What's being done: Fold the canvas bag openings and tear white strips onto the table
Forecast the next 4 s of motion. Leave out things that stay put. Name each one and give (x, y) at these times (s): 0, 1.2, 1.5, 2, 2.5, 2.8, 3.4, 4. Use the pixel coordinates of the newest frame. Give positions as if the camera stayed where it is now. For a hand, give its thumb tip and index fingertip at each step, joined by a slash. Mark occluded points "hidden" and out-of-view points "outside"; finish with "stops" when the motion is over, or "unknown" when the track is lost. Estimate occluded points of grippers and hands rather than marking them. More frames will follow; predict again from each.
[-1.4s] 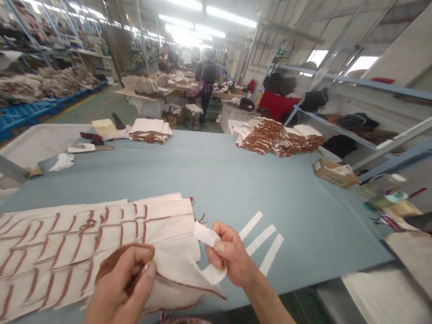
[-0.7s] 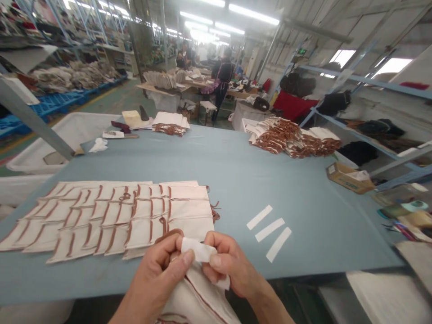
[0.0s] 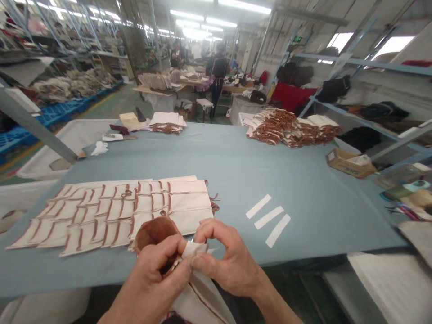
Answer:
cream canvas bag with brown lining: (192, 293) (160, 273) (160, 258) (175, 234) (182, 238) (180, 236) (169, 228) (171, 231)
white strip: (196, 251) (179, 262) (191, 234) (187, 234) (204, 225) (200, 221) (185, 211) (186, 211)
left hand: (201, 258)/(186, 280) (156, 274)/(148, 296) (152, 240)/(145, 262) (175, 223)/(167, 242) (188, 217)/(185, 235) (186, 216)/(183, 233) (177, 209)/(173, 226) (169, 206)/(176, 224)
right hand: (187, 257)/(197, 252) (182, 254)/(180, 273) (190, 222)/(193, 239) (185, 231)/(185, 240) (200, 216)/(200, 227) (198, 213)/(199, 226) (191, 203)/(190, 215) (190, 204)/(190, 216)

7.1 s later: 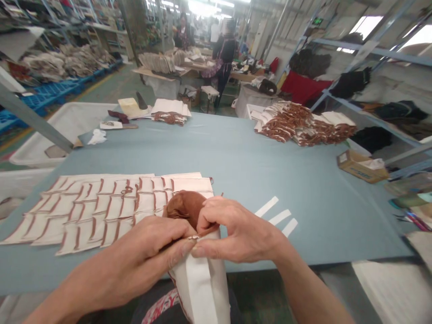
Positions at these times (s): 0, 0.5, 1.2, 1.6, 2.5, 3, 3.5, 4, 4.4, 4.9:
cream canvas bag with brown lining: (203, 274) (222, 286) (232, 321) outside (213, 321) (215, 316) (206, 313) (200, 318) (196, 298) (197, 261)
white strip: (200, 286) (210, 289) outside (222, 323) (200, 304) (203, 284) (195, 290) (209, 299) (217, 300) outside
left hand: (189, 241)/(181, 261) (196, 236)/(200, 252) (209, 260)/(201, 284) (212, 245)/(203, 275) (217, 258)/(195, 287) (214, 255)/(191, 280) (208, 255)/(185, 266) (185, 234)/(179, 269) (197, 286)/(194, 299) (197, 242)/(196, 253)
right hand: (186, 253)/(207, 242) (198, 251)/(220, 243) (202, 291)/(226, 262) (208, 259)/(229, 247) (218, 257)/(230, 265) (210, 246)/(204, 243) (205, 268)/(195, 254) (232, 250)/(227, 251) (219, 240)/(219, 259) (258, 289)/(261, 301)

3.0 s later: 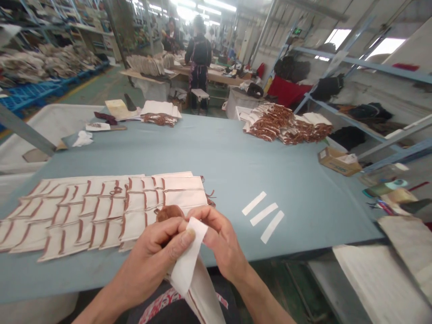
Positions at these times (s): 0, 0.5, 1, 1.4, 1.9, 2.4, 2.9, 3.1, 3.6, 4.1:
cream canvas bag with brown lining: (197, 281) (191, 284) (186, 289) (184, 276) (183, 241) (182, 249) (182, 249) (184, 249) (191, 246) (191, 243)
white strip: (188, 257) (180, 262) (191, 267) (202, 275) (234, 284) (196, 238) (195, 235) (195, 234) (199, 234) (198, 237)
left hand: (196, 230)/(177, 257) (193, 235)/(173, 249) (172, 218)/(168, 252) (184, 265)/(182, 278) (183, 224)/(183, 236) (189, 214)/(178, 239) (190, 218)/(178, 241) (192, 217)/(186, 239) (197, 225)/(197, 235) (193, 227)/(192, 238)
right hand: (194, 225)/(190, 226) (187, 237)/(180, 232) (211, 223)/(210, 231) (203, 222)/(205, 243) (231, 252)/(238, 267) (195, 223)/(199, 235) (199, 225)/(199, 233) (200, 225)/(200, 234) (201, 222)/(202, 232) (197, 224)/(201, 232)

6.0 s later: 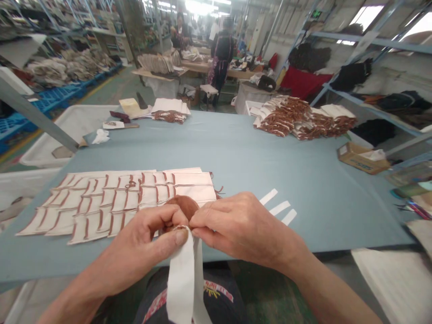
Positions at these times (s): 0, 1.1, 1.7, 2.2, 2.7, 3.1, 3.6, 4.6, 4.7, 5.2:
cream canvas bag with brown lining: (196, 274) (183, 277) (177, 253) (195, 259) (191, 265) (187, 263) (193, 264) (197, 272) (196, 272) (193, 266)
white strip: (181, 277) (171, 272) (179, 278) (194, 268) (189, 269) (188, 267) (194, 268) (192, 277) (192, 272) (199, 266)
left hand: (187, 230)/(174, 246) (176, 224)/(162, 235) unknown
right hand: (191, 227)/(198, 237) (189, 220)/(189, 228) (187, 243)/(196, 239) (201, 230)/(206, 237) (202, 223)/(202, 232) (201, 220)/(201, 229) (211, 224)/(208, 232) (208, 231)/(206, 238) (207, 227)/(206, 235) (205, 223)/(204, 231)

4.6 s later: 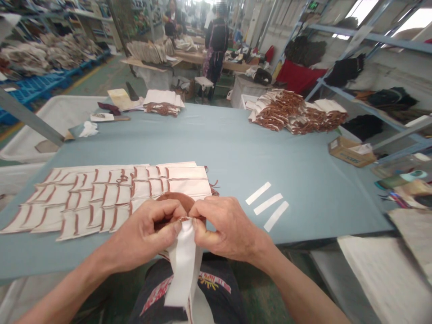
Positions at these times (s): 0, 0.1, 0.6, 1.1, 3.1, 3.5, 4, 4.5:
cream canvas bag with brown lining: (188, 261) (187, 261) (183, 256) (185, 262) (159, 263) (163, 255) (170, 243) (177, 251)
white strip: (183, 266) (182, 261) (189, 256) (183, 276) (179, 285) (171, 285) (182, 282) (172, 278)
left hand: (185, 223)/(174, 237) (183, 218)/(175, 231) (176, 208)/(177, 232) (177, 226)/(173, 245) (162, 239)/(156, 263) (172, 245)/(163, 255) (168, 244)/(149, 265) (172, 239)/(143, 252)
right hand: (200, 221)/(198, 229) (198, 218)/(197, 226) (197, 214)/(195, 222) (192, 235)/(193, 236) (192, 246)/(190, 253) (189, 244)/(187, 251) (183, 245)/(189, 252) (196, 242)/(185, 245)

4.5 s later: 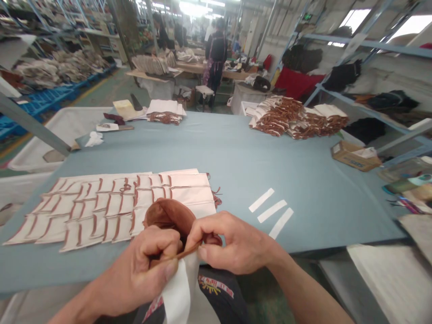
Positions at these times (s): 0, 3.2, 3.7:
cream canvas bag with brown lining: (181, 265) outside hidden
white strip: (177, 295) outside hidden

